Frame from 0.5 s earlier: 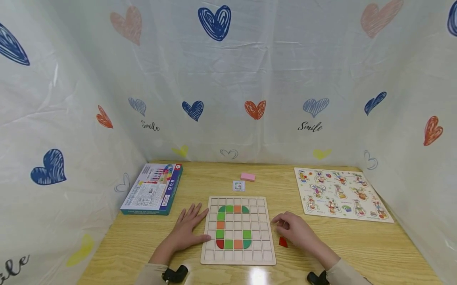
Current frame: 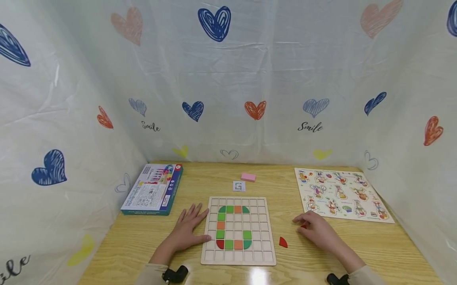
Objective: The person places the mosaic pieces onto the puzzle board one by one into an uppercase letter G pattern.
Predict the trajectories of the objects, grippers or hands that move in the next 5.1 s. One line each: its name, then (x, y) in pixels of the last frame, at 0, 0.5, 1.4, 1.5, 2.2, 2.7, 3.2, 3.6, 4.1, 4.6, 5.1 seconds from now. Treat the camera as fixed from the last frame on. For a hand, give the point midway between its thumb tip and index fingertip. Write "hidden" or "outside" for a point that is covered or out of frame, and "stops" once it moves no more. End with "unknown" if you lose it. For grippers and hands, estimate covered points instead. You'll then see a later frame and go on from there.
red quarter-circle mosaic piece: (304, 226) (303, 230) (283, 227) (278, 226) (249, 225) stops
right hand: (294, 229) (300, 234) (283, 228) (277, 226) (247, 224) (242, 228) (243, 229) (248, 225) (267, 225) (278, 238) (280, 244)

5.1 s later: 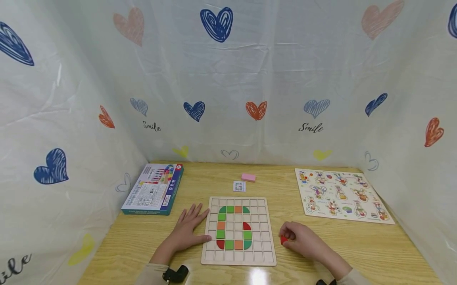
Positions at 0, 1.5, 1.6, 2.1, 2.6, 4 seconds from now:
red quarter-circle mosaic piece: (284, 239) (260, 222) (256, 222) (240, 224) (238, 226) hidden
right hand: (280, 244) (258, 223) (254, 223) (238, 225) (236, 228) unknown

